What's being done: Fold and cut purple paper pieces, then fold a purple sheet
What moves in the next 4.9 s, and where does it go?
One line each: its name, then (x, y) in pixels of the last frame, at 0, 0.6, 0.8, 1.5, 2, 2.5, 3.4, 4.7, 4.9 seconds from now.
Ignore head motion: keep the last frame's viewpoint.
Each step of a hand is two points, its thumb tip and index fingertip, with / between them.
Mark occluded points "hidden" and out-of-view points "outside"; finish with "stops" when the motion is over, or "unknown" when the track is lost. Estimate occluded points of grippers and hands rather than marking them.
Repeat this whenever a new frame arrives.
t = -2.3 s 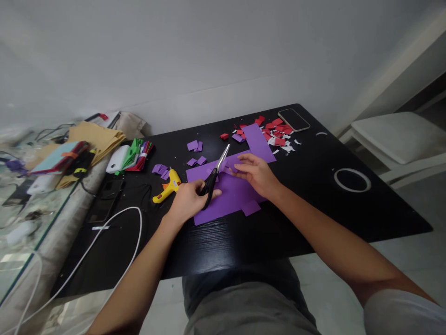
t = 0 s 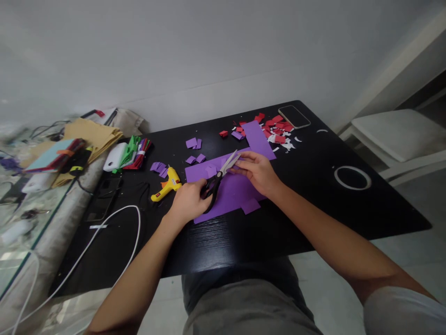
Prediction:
black-handled scissors: (219, 175) (218, 175) (218, 174) (210, 166) (213, 170) (215, 166) stops
yellow hot glue gun: (169, 183) (169, 183) (169, 183) (169, 183) (169, 183) (169, 183) (187, 159) (198, 179) (197, 179)
small folded purple paper piece: (233, 164) (233, 164) (233, 164) (229, 166) (229, 165) (227, 168) (227, 171) (228, 171) (229, 168)
left hand: (213, 193)/(205, 196) (212, 192)/(206, 196) (212, 191)/(207, 196) (205, 185)/(200, 192) (210, 180)/(203, 180) (195, 177)/(200, 172) (192, 168)/(192, 169) (201, 183)/(204, 189) (200, 183)/(203, 189)
right hand: (234, 162)/(237, 157) (234, 162)/(237, 156) (234, 162)/(238, 157) (234, 162)/(238, 156) (231, 165)/(231, 157) (227, 174)/(229, 165) (227, 176)/(229, 167) (226, 179)/(236, 177) (228, 177)/(236, 174)

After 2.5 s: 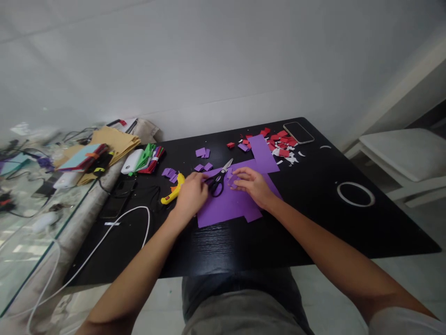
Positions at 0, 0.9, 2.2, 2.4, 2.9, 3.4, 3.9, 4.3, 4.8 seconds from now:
yellow hot glue gun: (176, 188) (196, 167) (205, 185) (204, 185) (208, 190) stops
left hand: (203, 184)/(207, 179) (200, 175)/(200, 176) (208, 190)/(210, 195) (207, 189)/(209, 196) (210, 195)/(212, 196) (209, 197)/(209, 200) (210, 197)/(210, 200) (210, 197)/(210, 199) (208, 196)/(210, 194)
right hand: (232, 182)/(235, 174) (233, 185)/(235, 176) (231, 187)/(240, 186) (233, 186)/(241, 183) (232, 188)/(239, 185) (231, 188)/(236, 185) (230, 190)/(235, 186) (231, 190)/(234, 187) (230, 187)/(237, 184)

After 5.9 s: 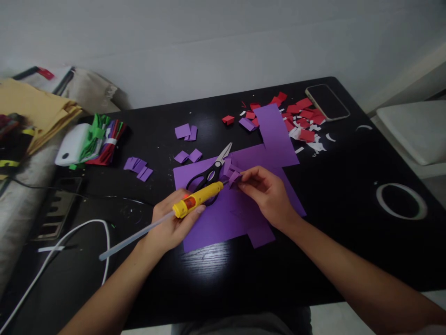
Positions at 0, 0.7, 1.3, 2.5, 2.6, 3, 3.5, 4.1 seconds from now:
yellow hot glue gun: (197, 198) (176, 180) (163, 195) stops
small folded purple paper piece: (235, 178) (230, 188) (220, 204) stops
left hand: (201, 205)/(200, 206) (170, 191)/(169, 177) (219, 214)/(212, 196) (214, 213)/(214, 213) (214, 213)/(215, 211) (215, 212)/(216, 210) (216, 210)/(217, 211) (216, 208)/(216, 210)
right hand: (237, 183)/(244, 182) (233, 191)/(236, 178) (219, 212)/(221, 196) (218, 211)/(223, 207) (218, 210)/(223, 208) (218, 210)/(220, 208) (218, 210)/(220, 209) (220, 206)/(221, 205)

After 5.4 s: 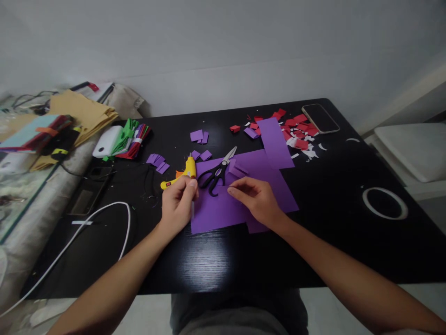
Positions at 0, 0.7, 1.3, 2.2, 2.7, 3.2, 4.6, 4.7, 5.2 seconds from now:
yellow hot glue gun: (187, 172) (187, 172) (187, 172) (184, 163) (200, 189) (202, 188) (207, 194) (207, 194) (198, 185)
small folded purple paper piece: (224, 191) (220, 193) (220, 192) (230, 184) (233, 180) (232, 180) (232, 176) stops
left hand: (195, 179)/(196, 197) (221, 197)/(218, 198) (204, 186)/(207, 189) (186, 177)/(181, 165) (203, 193)/(201, 194) (205, 193)/(196, 199) (212, 199)/(201, 204) (211, 199)/(201, 204) (204, 190)/(199, 189)
right hand: (226, 190)/(229, 190) (221, 199)/(226, 199) (225, 197)/(227, 194) (232, 185)/(236, 184) (235, 180)/(238, 178) (234, 181)/(236, 179) (237, 177)/(237, 176) stops

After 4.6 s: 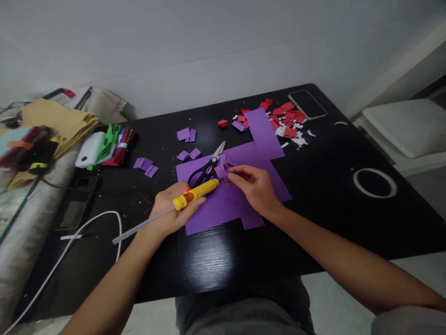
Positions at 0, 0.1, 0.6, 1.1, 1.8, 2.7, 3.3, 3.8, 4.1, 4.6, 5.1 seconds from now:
yellow hot glue gun: (196, 194) (196, 193) (186, 185) (170, 173) (167, 178) stops
small folded purple paper piece: (222, 172) (221, 172) (224, 171) (224, 175) (213, 191) stops
left hand: (203, 198)/(193, 204) (202, 198)/(193, 204) (194, 189)/(189, 189) (173, 181)/(164, 174) (210, 196)/(208, 197) (211, 195)/(210, 196) (210, 194)/(210, 193) (209, 194)/(208, 201) (210, 196)/(210, 196) stops
right hand: (227, 173)/(226, 172) (227, 174)/(226, 173) (227, 173)/(227, 172) (226, 175)/(230, 174) (215, 197)/(218, 185) (212, 199)/(216, 193) (211, 196)/(218, 201) (212, 196)/(218, 203) (211, 197)/(217, 199) stops

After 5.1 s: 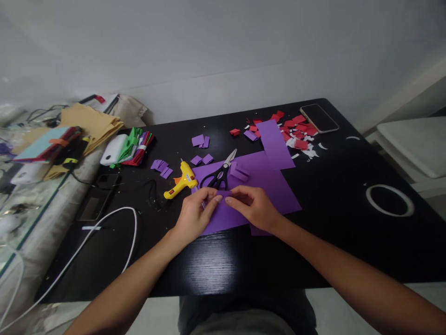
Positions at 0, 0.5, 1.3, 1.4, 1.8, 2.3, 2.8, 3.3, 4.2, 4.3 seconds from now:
small folded purple paper piece: (223, 195) (221, 194) (222, 196) (222, 195) (222, 195) (227, 200) (227, 202) stops
left hand: (220, 197)/(218, 200) (219, 194)/(216, 197) (221, 195)/(217, 198) (222, 194)/(217, 198) (223, 195)/(218, 197) (229, 202)/(224, 207) (227, 200)/(220, 214) (225, 201)/(215, 218) stops
right hand: (225, 200)/(227, 201) (260, 168)/(254, 200) (270, 166)/(272, 210) (257, 169)/(271, 209) (243, 186)/(266, 202) (224, 204)/(241, 221) (224, 202)/(242, 219) (223, 205)/(240, 226) (225, 201)/(237, 221) (224, 202)/(237, 221)

